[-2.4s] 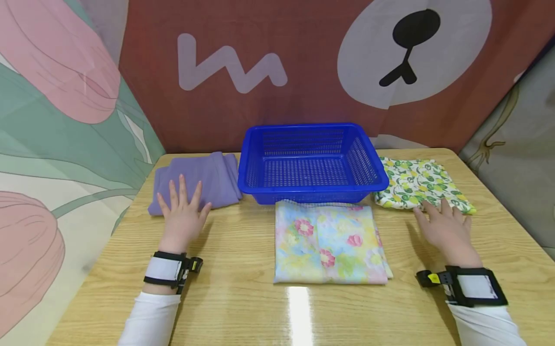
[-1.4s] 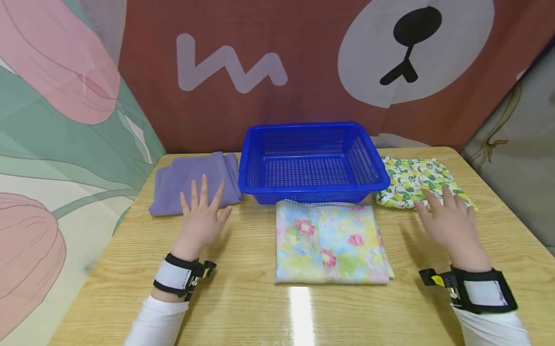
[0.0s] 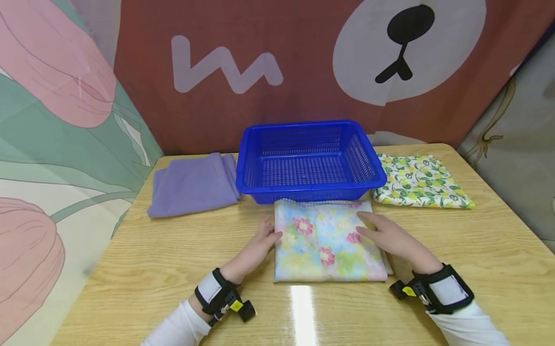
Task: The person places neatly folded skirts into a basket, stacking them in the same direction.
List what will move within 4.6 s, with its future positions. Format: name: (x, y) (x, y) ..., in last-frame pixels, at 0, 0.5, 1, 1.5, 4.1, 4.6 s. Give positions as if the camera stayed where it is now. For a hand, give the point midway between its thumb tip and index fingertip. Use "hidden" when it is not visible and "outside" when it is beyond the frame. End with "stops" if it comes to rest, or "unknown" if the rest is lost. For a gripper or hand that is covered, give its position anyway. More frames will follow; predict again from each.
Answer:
pastel floral folded skirt: (328, 241) (329, 240) (330, 241) (331, 241) (324, 216) hidden
left hand: (280, 223) (290, 233) (299, 233) (292, 231) (281, 208) unknown
right hand: (359, 220) (371, 206) (356, 222) (357, 221) unknown

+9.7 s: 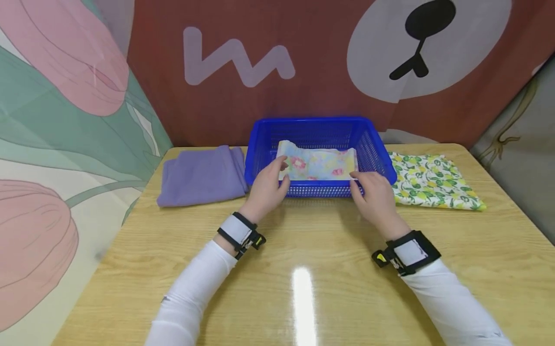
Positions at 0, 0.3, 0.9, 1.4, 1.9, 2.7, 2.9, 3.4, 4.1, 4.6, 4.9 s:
purple folded skirt: (203, 176) (203, 176) (203, 176) (203, 176) (203, 176) (203, 176) (203, 176) (203, 175) (203, 176) (201, 185) (198, 198)
left hand: (290, 166) (285, 177) (292, 201) (300, 237) (299, 238) (244, 200) (225, 185) (215, 180) (215, 184) (215, 197) (214, 212)
right hand: (355, 177) (366, 187) (361, 210) (355, 229) (357, 237) stops

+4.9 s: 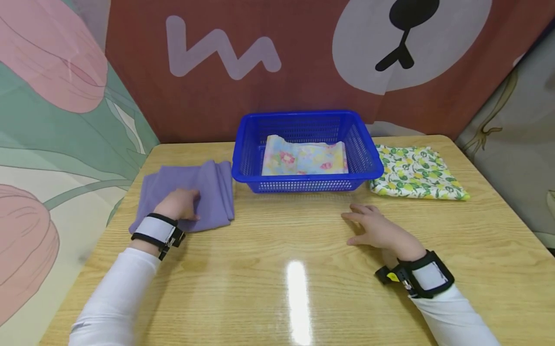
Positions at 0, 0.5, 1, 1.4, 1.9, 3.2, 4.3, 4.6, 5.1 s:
purple folded skirt: (185, 196) (187, 212) (189, 216) (194, 226) (212, 238) (283, 241) (302, 236) stops
left hand: (202, 210) (207, 221) (209, 228) (213, 241) (235, 254) (309, 260) (322, 244) (297, 226) (264, 209)

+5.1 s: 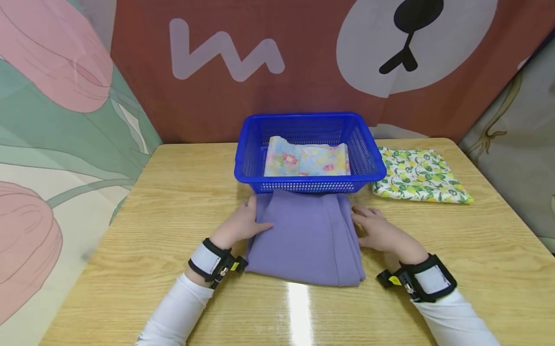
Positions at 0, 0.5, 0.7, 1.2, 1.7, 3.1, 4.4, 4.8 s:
purple folded skirt: (305, 237) (305, 237) (305, 237) (305, 237) (316, 239) (317, 238) (319, 229) (318, 225)
left hand: (266, 209) (264, 213) (267, 215) (272, 223) (284, 224) (287, 221) (282, 209) (282, 204)
right hand: (351, 229) (346, 224) (345, 220) (351, 217) (348, 222) (347, 221) unknown

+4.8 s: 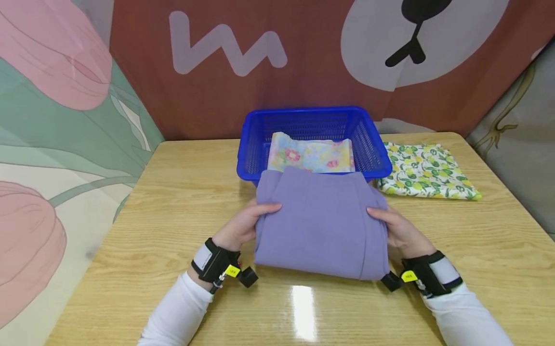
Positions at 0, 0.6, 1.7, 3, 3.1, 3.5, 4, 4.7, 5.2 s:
purple folded skirt: (322, 224) (319, 195) (319, 138) (314, 130) (314, 132) (316, 138) (315, 141) (308, 146) (305, 149)
left hand: (285, 202) (278, 179) (272, 130) (270, 133) (271, 136) (274, 143) (278, 144) (278, 148) (273, 148)

